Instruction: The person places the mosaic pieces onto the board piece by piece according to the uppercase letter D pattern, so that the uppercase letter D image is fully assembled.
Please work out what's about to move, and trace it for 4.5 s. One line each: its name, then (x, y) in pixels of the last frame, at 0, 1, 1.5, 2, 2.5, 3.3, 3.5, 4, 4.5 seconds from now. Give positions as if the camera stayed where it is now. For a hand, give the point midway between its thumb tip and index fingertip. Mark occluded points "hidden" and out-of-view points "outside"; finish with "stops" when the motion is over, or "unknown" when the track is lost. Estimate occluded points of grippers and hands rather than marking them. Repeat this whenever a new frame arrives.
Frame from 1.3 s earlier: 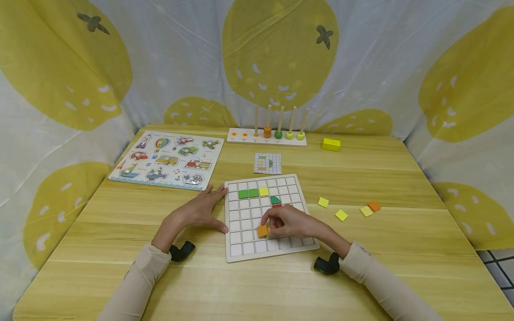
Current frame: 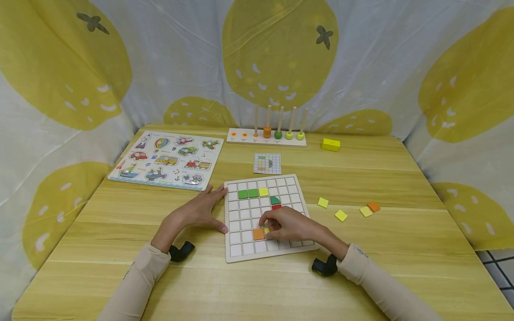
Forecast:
orange square tile: (373, 206) (373, 206) (373, 206) (373, 206) (373, 207) (371, 202) (369, 200) (355, 194) (338, 195)
right hand: (259, 234) (321, 204) (363, 200) (371, 205) (370, 208) (367, 204) (365, 201) (351, 195) (333, 197)

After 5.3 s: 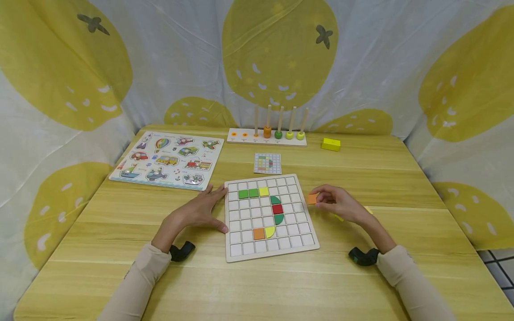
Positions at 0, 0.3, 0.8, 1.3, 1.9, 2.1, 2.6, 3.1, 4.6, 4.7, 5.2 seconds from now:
orange square tile: (312, 199) (300, 202) (280, 206) (265, 214) (254, 224) (252, 227) (249, 231) (247, 234) stops
right hand: (308, 201) (297, 203) (277, 209) (262, 216) (250, 228) (248, 230) (245, 234) (243, 237) (270, 219) (277, 215) (309, 199)

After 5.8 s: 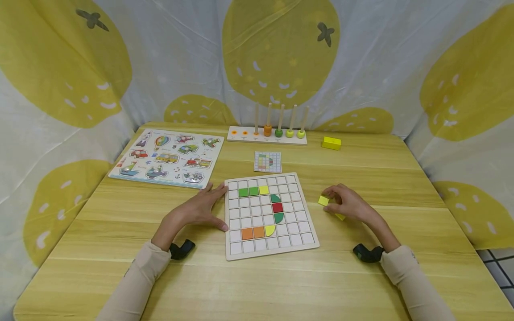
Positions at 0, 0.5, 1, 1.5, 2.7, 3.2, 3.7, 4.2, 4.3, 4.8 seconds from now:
yellow square tile: (324, 201) (324, 201) (321, 197) (317, 193) (286, 195) (271, 203) (265, 209) (258, 213) (256, 214) (249, 218)
right hand: (319, 202) (320, 203) (318, 200) (313, 195) (284, 197) (268, 205) (263, 210) (255, 215) (253, 216) (246, 220)

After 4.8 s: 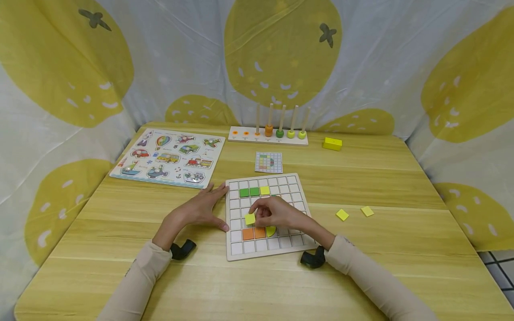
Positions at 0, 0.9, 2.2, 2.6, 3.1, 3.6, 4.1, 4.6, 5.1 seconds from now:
right hand: (247, 221) (243, 223) (243, 223) (246, 222) (270, 212) (304, 203) (332, 204) (337, 213) (337, 215)

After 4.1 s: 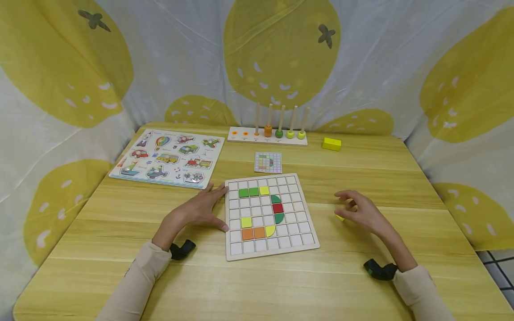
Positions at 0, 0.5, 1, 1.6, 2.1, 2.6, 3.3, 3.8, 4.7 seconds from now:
yellow square tile: (340, 217) (341, 214) (339, 212) (331, 205) (303, 198) (281, 196) (262, 203) (254, 207) (246, 210)
right hand: (331, 204) (336, 213) (336, 215) (327, 207) (300, 200) (278, 198) (258, 204) (251, 208) (243, 210)

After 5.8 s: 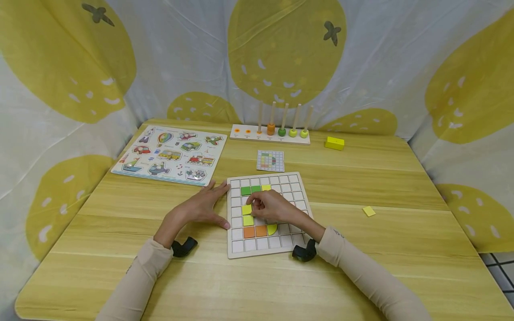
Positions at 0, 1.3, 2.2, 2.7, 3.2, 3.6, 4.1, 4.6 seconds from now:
pale yellow square tile: (369, 211) (369, 211) (369, 210) (369, 210) (366, 204) (359, 196) (346, 192) (333, 187)
right hand: (244, 210) (301, 201) (358, 200) (364, 211) (362, 205) (356, 198) (344, 193) (330, 189)

